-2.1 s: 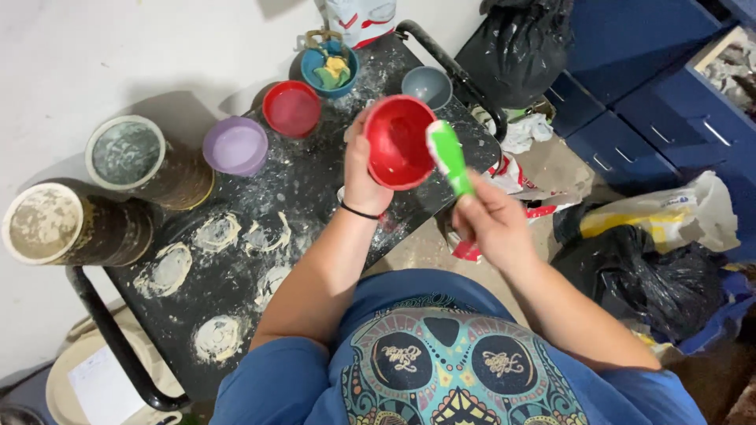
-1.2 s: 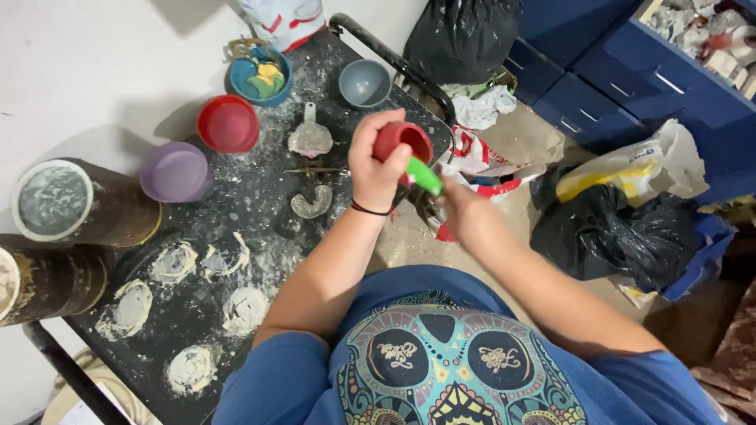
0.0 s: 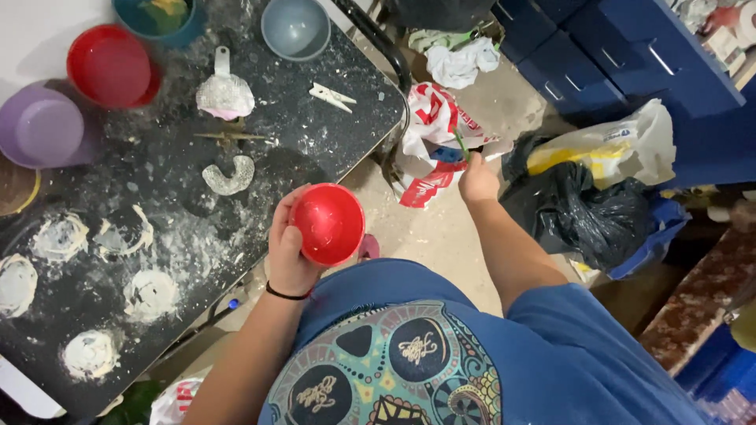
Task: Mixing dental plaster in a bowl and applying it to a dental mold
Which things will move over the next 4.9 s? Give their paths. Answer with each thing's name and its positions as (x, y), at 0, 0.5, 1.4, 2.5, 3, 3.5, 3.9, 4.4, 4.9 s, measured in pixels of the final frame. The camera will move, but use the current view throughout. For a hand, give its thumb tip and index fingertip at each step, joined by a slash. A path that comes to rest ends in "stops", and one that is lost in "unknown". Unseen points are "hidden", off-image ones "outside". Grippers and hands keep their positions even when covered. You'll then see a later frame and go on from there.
red mixing bowl: (327, 224) (337, 230) (185, 232) (200, 226) stops
green spatula: (462, 144) (457, 193) (216, 191) (309, 174) stops
white and red powder bag: outside outside outside outside outside (77, 35) outside (239, 140) (229, 158)
left hand: (289, 229)/(303, 192) (304, 233)/(321, 192) (157, 268)/(157, 237) outside unknown
right hand: (471, 171)/(472, 162) (455, 221)/(466, 199) (226, 212)/(222, 215) (387, 155)/(396, 162) (432, 173)/(418, 196) (305, 186)/(302, 149) (206, 235)/(202, 208) (287, 178)/(283, 145) (275, 176)/(268, 143)

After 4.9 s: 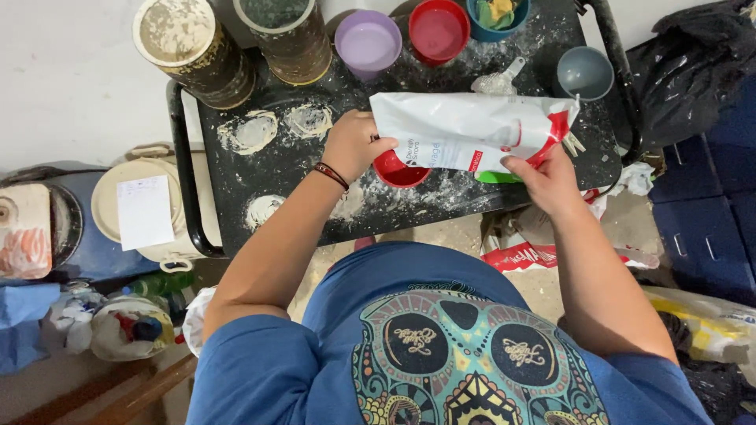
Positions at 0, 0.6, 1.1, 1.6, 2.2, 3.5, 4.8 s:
white and red powder bag: (472, 131) (463, 128) (465, 125) (462, 123) (466, 123) (464, 118) (483, 117)
left hand: (399, 141)/(386, 141) (395, 144)/(383, 140) (392, 146)/(377, 144) (390, 146)/(376, 143) (394, 145)/(376, 142) (394, 137)/(378, 135) (407, 126)/(384, 125)
right hand: (507, 163)/(521, 137) (506, 155)/(519, 127) (507, 152)/(520, 127) (506, 152)/(518, 128) (508, 151)/(522, 131) (505, 147)/(523, 129) (505, 159)/(517, 142)

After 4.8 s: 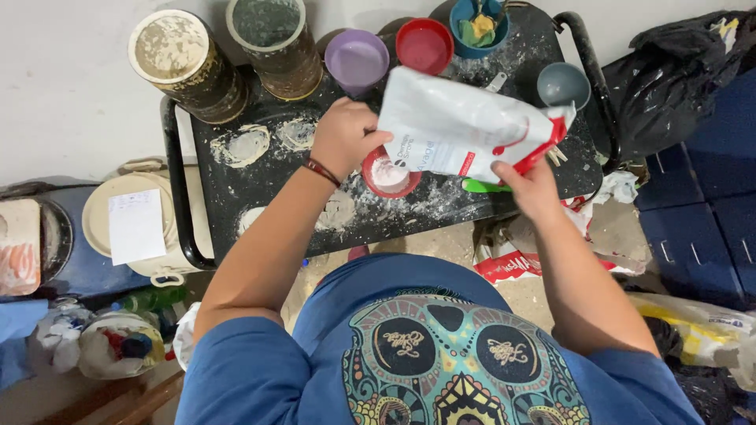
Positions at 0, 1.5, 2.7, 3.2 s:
white and red powder bag: (470, 128) outside outside hidden
left hand: (397, 136)/(375, 136) outside (377, 110)/(373, 98) (378, 175)/(372, 162)
right hand: (493, 168)/(504, 151) (569, 259)/(560, 246) (480, 171)/(489, 174) (425, 173)/(416, 173)

